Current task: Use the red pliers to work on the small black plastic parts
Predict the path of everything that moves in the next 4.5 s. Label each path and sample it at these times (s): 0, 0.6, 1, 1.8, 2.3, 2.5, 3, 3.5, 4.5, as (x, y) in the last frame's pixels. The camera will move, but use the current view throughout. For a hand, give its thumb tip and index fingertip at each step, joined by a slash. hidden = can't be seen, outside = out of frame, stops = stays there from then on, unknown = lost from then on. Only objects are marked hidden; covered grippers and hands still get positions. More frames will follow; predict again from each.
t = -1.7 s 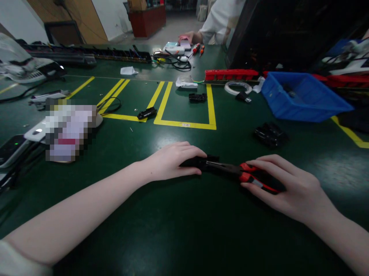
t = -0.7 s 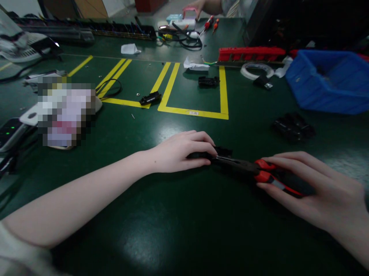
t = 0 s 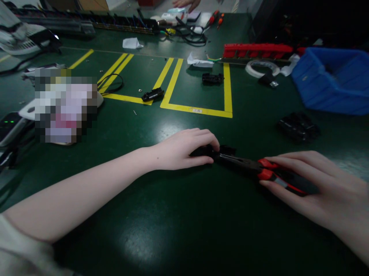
left hand: (212, 161)/(218, 153) (214, 159)/(218, 158) (215, 157)/(218, 158) (217, 158)/(221, 155) (220, 162)/(220, 157) (220, 160)/(222, 158) (220, 161)/(218, 160) (219, 161)/(217, 161) (216, 163)/(220, 158)
right hand: (265, 177)/(267, 162) (263, 178)/(265, 161) (266, 177)/(262, 162) (266, 176)/(264, 163) (267, 176)/(264, 161) (264, 177)/(262, 162) (264, 173)/(259, 152) (263, 176)/(265, 159) (262, 179)/(261, 163)

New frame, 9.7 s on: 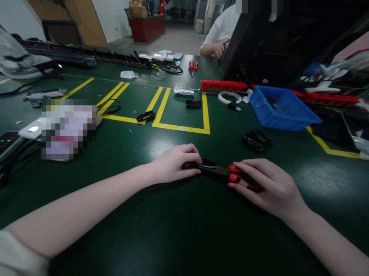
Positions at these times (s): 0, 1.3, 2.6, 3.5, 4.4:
red-handled needle-nose pliers: (232, 173) (236, 175) (238, 165) (231, 175) (242, 183)
small black plastic part: (199, 164) (200, 163) (200, 159) (203, 167) (206, 170)
left hand: (199, 171)/(200, 168) (198, 172)/(204, 161) (195, 163)/(198, 159) (208, 166)/(209, 164) (210, 171)/(209, 168)
right hand: (234, 180)/(231, 166) (238, 181)/(236, 169) (238, 173)/(240, 159) (238, 182)/(240, 169) (239, 184)/(243, 167)

